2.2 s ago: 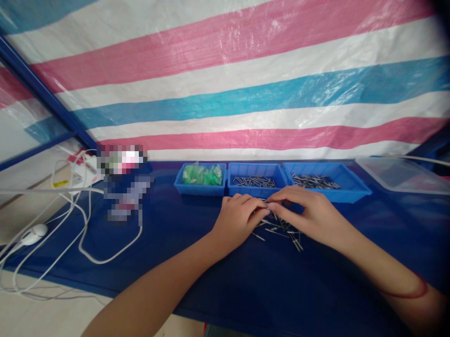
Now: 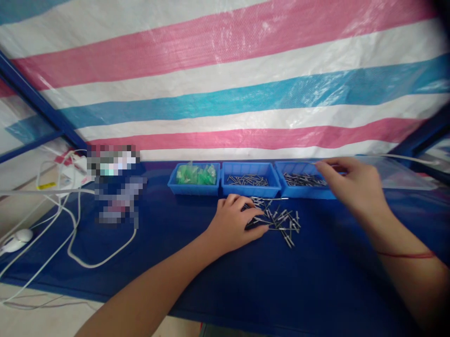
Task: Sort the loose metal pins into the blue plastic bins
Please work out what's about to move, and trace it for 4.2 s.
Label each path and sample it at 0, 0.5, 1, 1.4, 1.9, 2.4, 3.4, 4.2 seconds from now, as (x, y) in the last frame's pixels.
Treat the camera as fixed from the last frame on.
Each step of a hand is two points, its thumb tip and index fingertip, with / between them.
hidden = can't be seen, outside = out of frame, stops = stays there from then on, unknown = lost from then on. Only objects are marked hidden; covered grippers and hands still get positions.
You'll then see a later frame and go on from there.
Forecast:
left hand: (269, 229)/(266, 215) (267, 229)/(265, 226) (251, 200)/(252, 203) (260, 208)/(260, 206) (258, 205)/(255, 203) (268, 230)/(267, 222) (264, 226)/(264, 222) (259, 209)/(260, 210)
right hand: (318, 166)/(319, 170) (300, 174)/(302, 174) (267, 199)/(266, 200) (265, 199)/(262, 200) (268, 200)/(265, 203) (335, 171)/(342, 174) (292, 182)/(293, 187) (265, 215)/(264, 215)

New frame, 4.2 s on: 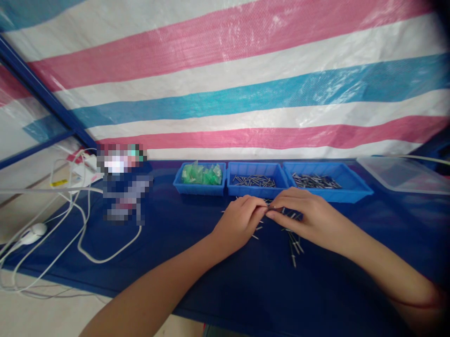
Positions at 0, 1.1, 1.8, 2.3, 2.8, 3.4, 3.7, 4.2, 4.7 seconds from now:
metal pin: (268, 208) (268, 202) (338, 166) (343, 170) hidden hidden hidden hidden hidden
left hand: (266, 210)/(267, 211) (271, 212)/(270, 210) (275, 236)/(274, 225) (268, 224)/(268, 218) (265, 219)/(262, 220) (255, 197)/(260, 204) (263, 203)/(262, 207) (267, 207)/(270, 211) (266, 206)/(261, 205)
right hand: (272, 217)/(271, 217) (272, 206)/(271, 210) (346, 172)/(351, 176) (353, 173)/(359, 176) (307, 180)/(310, 182) (261, 214)/(257, 218) (267, 210)/(263, 212) (269, 205)/(266, 204) (273, 202)/(270, 201)

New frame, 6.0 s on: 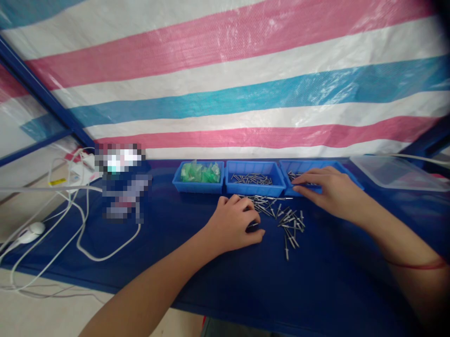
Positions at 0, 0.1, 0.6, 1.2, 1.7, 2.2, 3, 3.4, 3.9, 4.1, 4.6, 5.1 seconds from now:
metal pin: hidden hidden hidden hidden hidden (258, 212) (262, 197) (259, 200) (263, 196) (266, 190) hidden hidden
left hand: (264, 233)/(258, 225) (261, 230)/(256, 226) (259, 212)/(254, 212) (252, 210)/(254, 210) (255, 215)/(254, 213) (257, 216)/(256, 214) (255, 199)/(257, 199) (256, 195)/(257, 195) (259, 200)/(261, 197) (260, 206)/(259, 192) (279, 267)/(284, 236) (288, 262)/(291, 255)
right hand: (295, 189)/(292, 186) (296, 188)/(292, 186) (268, 207)/(265, 203) (262, 215)/(261, 220) (262, 213)/(262, 218) (262, 214)/(263, 218) (266, 196)/(267, 203) (260, 201)/(259, 214) (267, 199)/(272, 205) (279, 191)/(281, 198) (297, 176)/(300, 177) (278, 191)/(276, 193)

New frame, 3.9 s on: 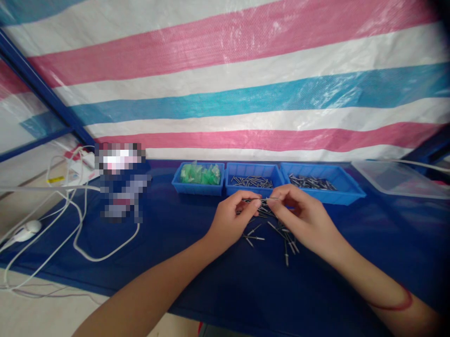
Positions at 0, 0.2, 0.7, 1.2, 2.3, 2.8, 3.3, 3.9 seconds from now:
left hand: (260, 203)/(261, 201) (261, 210)/(259, 196) (278, 274)/(285, 241) (288, 268)/(290, 261) (263, 202)/(254, 193) (259, 199)/(258, 198) (260, 201)/(260, 200) (265, 227)/(262, 214)
right hand: (268, 204)/(272, 209) (280, 195)/(282, 202) (298, 180)/(301, 181) (279, 195)/(277, 197) (269, 202)/(266, 204) (265, 202)/(263, 212) (268, 202)/(266, 204) (315, 174)/(315, 177)

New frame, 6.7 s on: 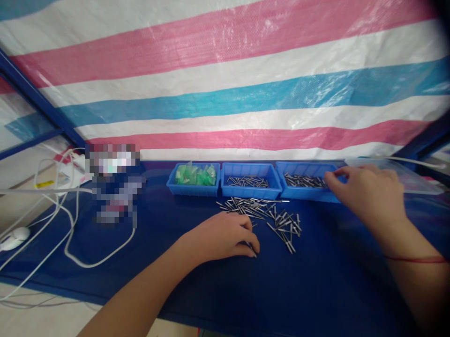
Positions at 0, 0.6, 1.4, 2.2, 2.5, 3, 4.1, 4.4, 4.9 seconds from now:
metal pin: (254, 251) (251, 205) (261, 210) (265, 191) hidden hidden hidden hidden hidden
left hand: (255, 259)/(260, 254) (251, 206)/(252, 207) (262, 218)/(264, 221) (261, 218)/(257, 205) (270, 248)/(268, 229) (278, 258)/(279, 235) (251, 207)/(259, 204) (254, 209)/(258, 207) (260, 215)/(262, 213)
right hand: (328, 178)/(324, 182) (254, 217)/(251, 212) (262, 205)/(263, 210) (275, 196)/(273, 199) (325, 174)/(330, 179) (292, 183)/(292, 183) (258, 210)/(260, 212) (260, 204)/(261, 210) (261, 207)/(260, 209)

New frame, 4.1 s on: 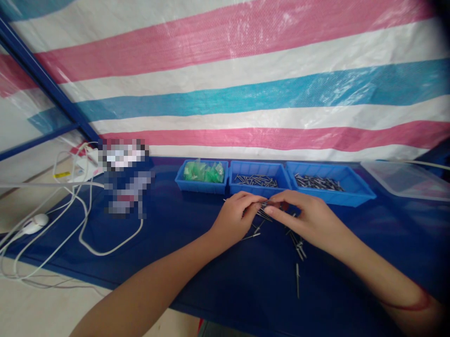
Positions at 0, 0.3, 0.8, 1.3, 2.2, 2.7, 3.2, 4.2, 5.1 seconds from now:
metal pin: (264, 204) (266, 201) (267, 205) (261, 200) (388, 235) hidden hidden hidden hidden
pile of metal pins: (272, 220) (272, 220) (272, 220) (272, 220) (272, 220) (272, 220) (271, 212) (261, 215) (270, 224)
left hand: (260, 205)/(268, 202) (264, 207)/(267, 205) (269, 213)/(271, 212) (264, 206)/(258, 194) (308, 284)/(309, 279) (289, 253)/(285, 239) (269, 252)/(261, 209) (260, 232)/(265, 211) (258, 207)/(264, 200)
right hand: (268, 208)/(269, 210) (270, 202)/(270, 208) (271, 205)/(270, 208) (276, 204)/(272, 207) (361, 182)/(360, 187) unknown

